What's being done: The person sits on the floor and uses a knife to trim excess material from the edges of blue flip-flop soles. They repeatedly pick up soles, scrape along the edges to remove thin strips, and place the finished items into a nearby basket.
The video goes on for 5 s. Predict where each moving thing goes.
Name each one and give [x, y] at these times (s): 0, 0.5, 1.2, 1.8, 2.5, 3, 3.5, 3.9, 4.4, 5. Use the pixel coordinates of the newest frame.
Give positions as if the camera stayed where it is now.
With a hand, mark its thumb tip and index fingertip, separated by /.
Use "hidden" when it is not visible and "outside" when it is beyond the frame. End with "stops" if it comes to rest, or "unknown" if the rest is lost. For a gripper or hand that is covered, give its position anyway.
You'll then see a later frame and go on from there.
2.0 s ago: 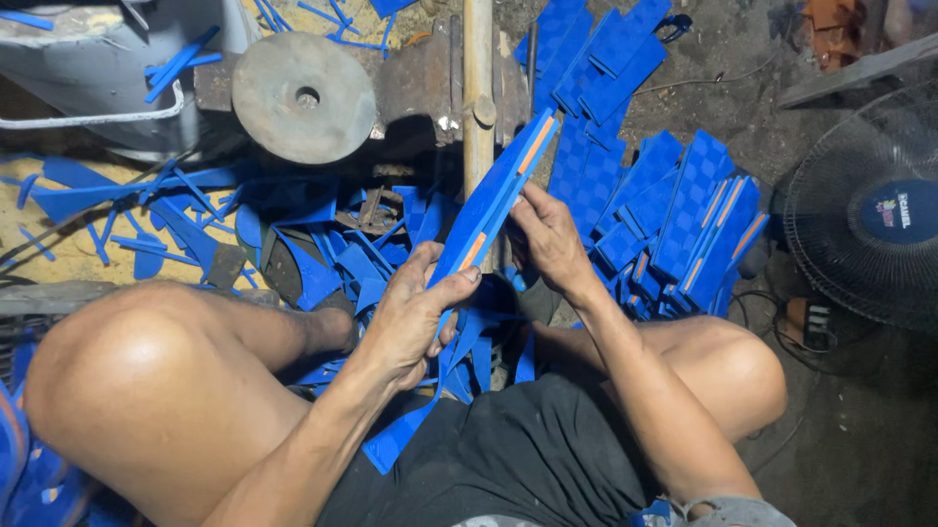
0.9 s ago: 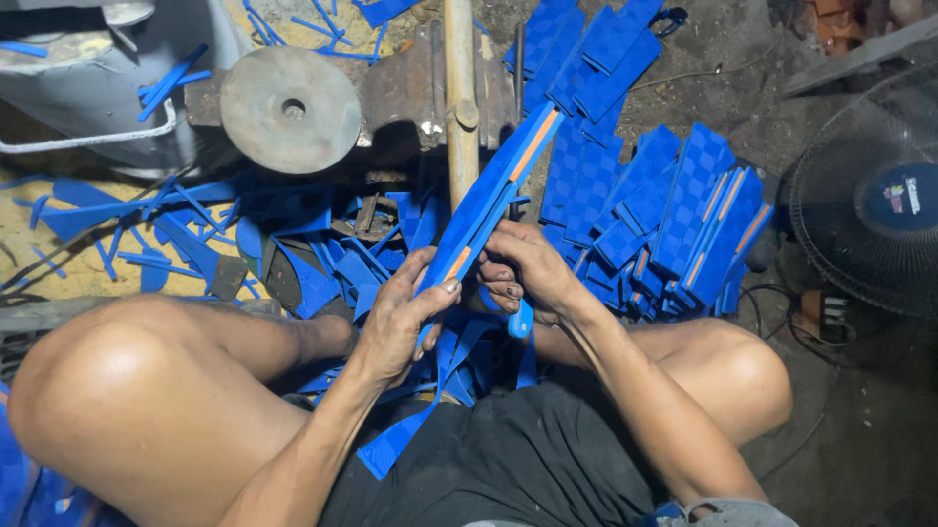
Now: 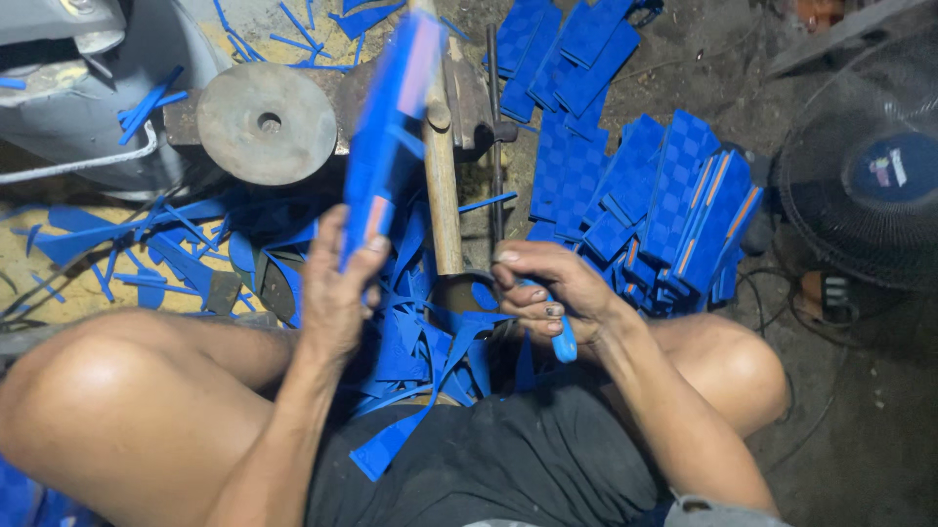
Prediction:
blue-handled knife: [560, 331] [517, 226] [532, 201] [619, 196] [529, 265] [484, 243] [463, 235] [465, 263] [467, 299] [470, 343]
notched blue sole with orange stripe: [385, 139] [469, 176] [456, 179] [492, 252] [402, 223] [431, 242] [427, 240] [425, 240] [432, 234] [450, 223]
left hand: [394, 248]/[380, 216] [446, 270]/[423, 228] [442, 273]/[424, 237] [402, 271]/[453, 277] [366, 220]/[386, 211] [403, 246]/[420, 250] [395, 241]/[420, 241] [390, 241]/[417, 243] [397, 235]/[422, 235] [401, 227]/[431, 222]
right hand: [508, 251]/[513, 276] [485, 225]/[494, 213] [506, 190]/[499, 196] [593, 162]/[590, 126] [494, 264]/[494, 255] [470, 218]/[467, 211] [457, 217]/[460, 210] [444, 219]/[445, 219] [443, 231]/[431, 227] [445, 266]/[427, 271]

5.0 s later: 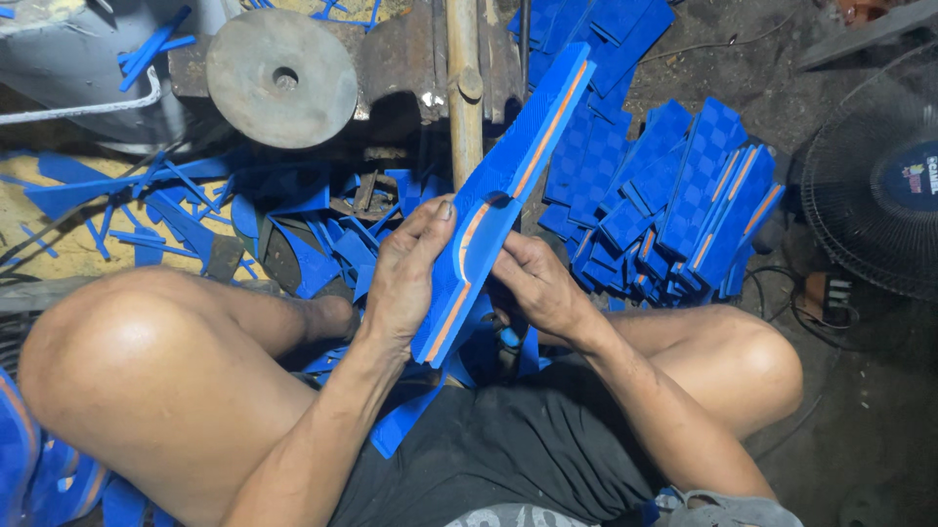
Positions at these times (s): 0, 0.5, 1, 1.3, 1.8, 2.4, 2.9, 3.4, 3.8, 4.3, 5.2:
blue-handled knife: [507, 334] [531, 354] [536, 360] [541, 360] [558, 372] [550, 264] [544, 243] [492, 255] [487, 253] [529, 216] [608, 145]
notched blue sole with orange stripe: [498, 208] [524, 212] [534, 211] [537, 216] [554, 227] [535, 183] [437, 208] [466, 247] [470, 251] [484, 271] [471, 315]
left hand: [447, 209]/[477, 205] [460, 214]/[484, 205] [469, 220]/[490, 210] [469, 220]/[491, 210] [487, 236]/[505, 214] [464, 215]/[472, 192] [392, 189]/[435, 187] [440, 202]/[455, 177] [451, 213]/[461, 188] [469, 227]/[476, 203] [476, 254]/[505, 258]
right hand: [486, 251]/[464, 255] [491, 275]/[497, 304] [497, 279]/[498, 302] [495, 283]/[499, 309] [504, 304]/[508, 330] [520, 265]/[510, 241] [512, 263]/[515, 234] [502, 271]/[495, 220] [490, 254]/[499, 233] [498, 227]/[511, 202] [576, 148]/[545, 131]

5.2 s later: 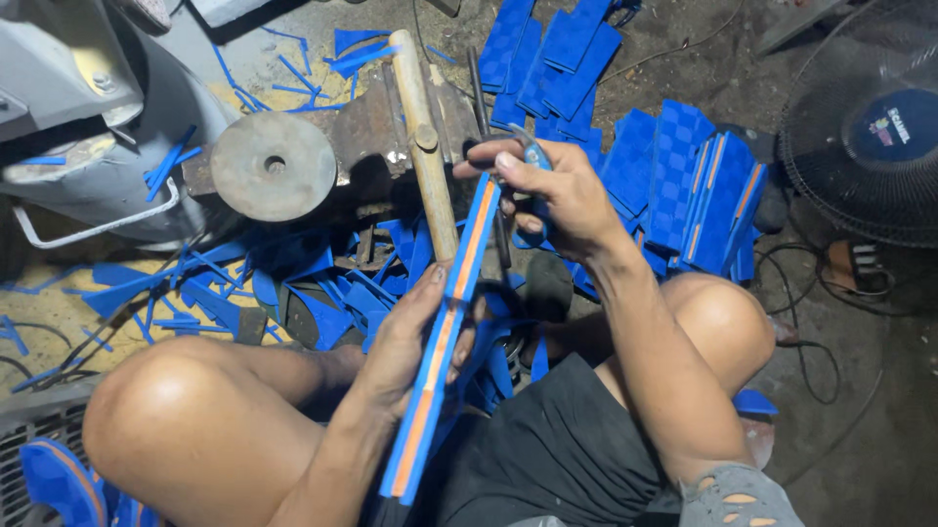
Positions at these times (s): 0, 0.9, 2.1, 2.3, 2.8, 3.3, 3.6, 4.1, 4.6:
blue-handled knife: [535, 161] [420, 321] hidden hidden [422, 307] [488, 260] [498, 249] [486, 240] [454, 250]
notched blue sole with orange stripe: [446, 331] [302, 202] [382, 228] [399, 237] [325, 241] [343, 241] [353, 244] [334, 220] [425, 278]
left hand: [438, 276]/[469, 275] [274, 219]/[320, 209] [357, 245]/[394, 241] [369, 246]/[407, 252] [292, 226]/[334, 248] [313, 228]/[351, 243] [330, 230]/[353, 233] [299, 238]/[351, 220] [418, 251]/[402, 230]
right hand: [506, 170]/[481, 162] [427, 328]/[405, 303] [433, 267]/[434, 259] [438, 242]/[438, 232] [424, 302]/[406, 275] [427, 282]/[413, 271] [435, 277]/[421, 268] [467, 248]/[442, 228] [463, 265]/[450, 233]

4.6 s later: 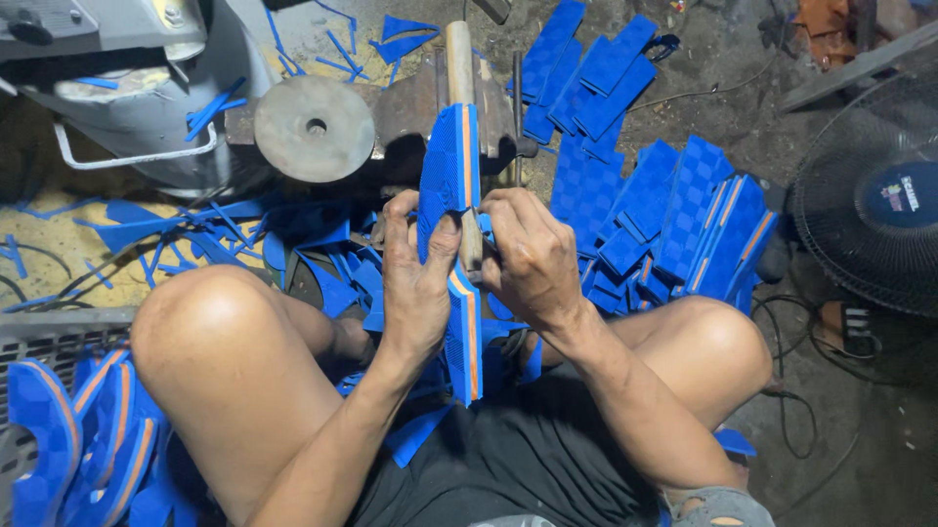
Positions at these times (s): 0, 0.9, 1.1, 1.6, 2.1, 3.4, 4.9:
blue-handled knife: [485, 230] [500, 228] [505, 221] [520, 204] [536, 187] [642, 207] [477, 254]
notched blue sole with orange stripe: [453, 252] [463, 277] [469, 287] [463, 296] [435, 310] [485, 253] [392, 110]
left hand: [453, 224]/[439, 203] [467, 250]/[455, 223] [472, 255]/[454, 225] [476, 272]/[459, 241] [417, 271]/[449, 287] [484, 466]/[492, 449] [349, 92]/[384, 93]
right hand: [491, 246]/[486, 212] [483, 210]/[507, 191] [491, 181]/[514, 180] [518, 175]/[528, 169] [496, 204]/[490, 179] [616, 187]/[611, 177] [494, 260]/[477, 224]

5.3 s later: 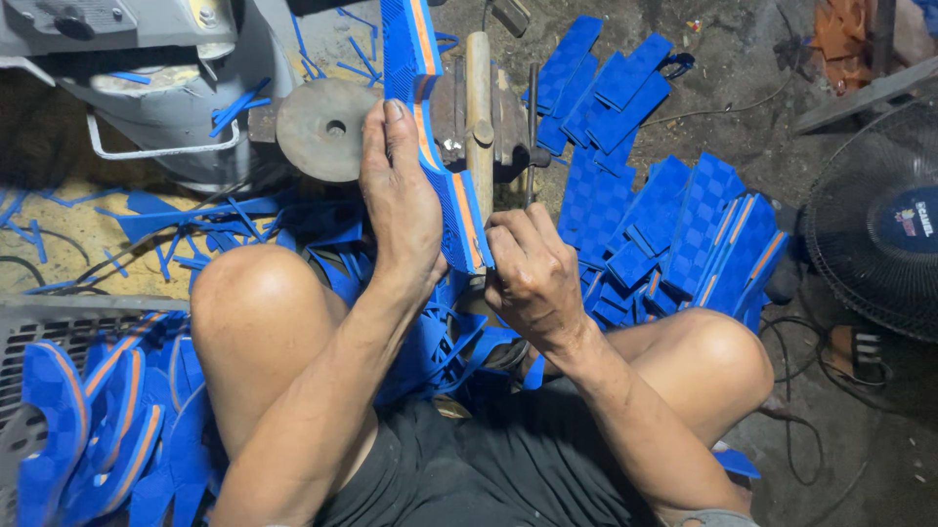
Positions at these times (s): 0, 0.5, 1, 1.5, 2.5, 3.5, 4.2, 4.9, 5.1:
blue-handled knife: [503, 248] [519, 227] [533, 208] [490, 220] [494, 210] [814, 271] [667, 233] [515, 220] [521, 235]
notched blue sole with orange stripe: [432, 132] [464, 144] [428, 142] [74, 422] [156, 387] stops
rectangular blue layered sole: [577, 195] [577, 195] hidden hidden hidden [613, 190] [638, 172] [463, 188] [384, 161]
left hand: [394, 110]/[424, 108] [439, 138]/[463, 128] [377, 124]/[389, 109] [26, 457]/[21, 430] [252, 457]/[224, 455] [610, 214]/[577, 198] [638, 279]/[623, 245] [419, 154]/[455, 164] [327, 133]/[392, 150]
right hand: [500, 270]/[492, 240] [493, 227]/[504, 211] [519, 217]/[500, 202] [471, 233]/[454, 231] [468, 216]/[452, 217] [792, 246]/[780, 228] [649, 208]/[634, 197] [493, 213]/[479, 226] [492, 226]/[488, 206]

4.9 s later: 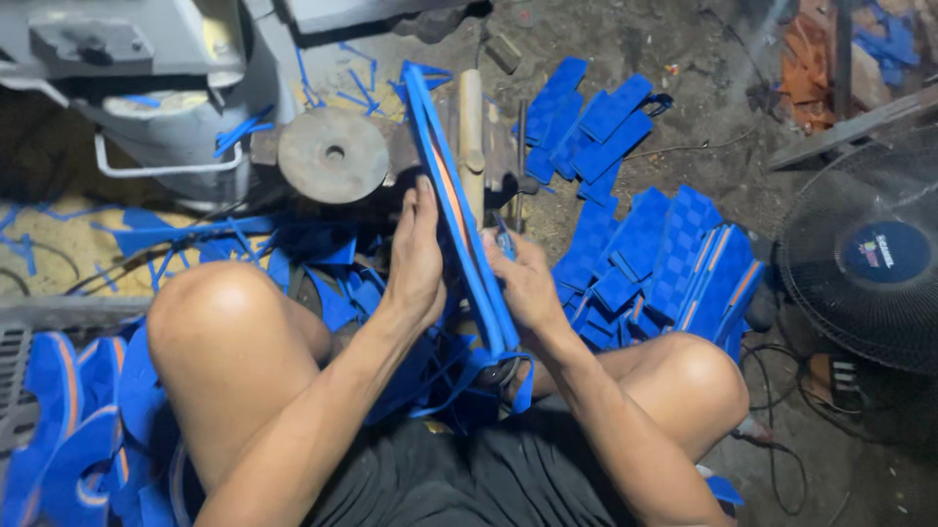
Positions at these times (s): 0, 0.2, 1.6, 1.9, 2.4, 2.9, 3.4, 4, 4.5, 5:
blue-handled knife: [506, 243] [512, 256] [515, 249] [505, 252] [508, 250] [506, 252] [523, 245] [539, 238] [552, 232] [558, 245]
rectangular blue layered sole: [457, 212] [385, 186] [400, 206] [395, 195] [373, 185] [384, 193] [414, 209] [444, 233] [455, 257] [461, 276]
left hand: [416, 179]/[450, 190] [331, 159]/[391, 176] [355, 177]/[373, 191] [354, 166]/[381, 175] [329, 167]/[358, 166] [349, 169]/[372, 181] [379, 189]/[407, 195] [411, 208]/[436, 206] [426, 203]/[449, 226] [437, 218]/[462, 236]
right hand: [485, 236]/[471, 249] [484, 247]/[480, 228] [449, 267]/[439, 250] [452, 296]/[448, 282] [448, 287]/[453, 286] [446, 302]/[450, 292] [443, 267]/[453, 263] [456, 244]/[471, 228] [485, 252]/[485, 249] [492, 275]/[496, 260]

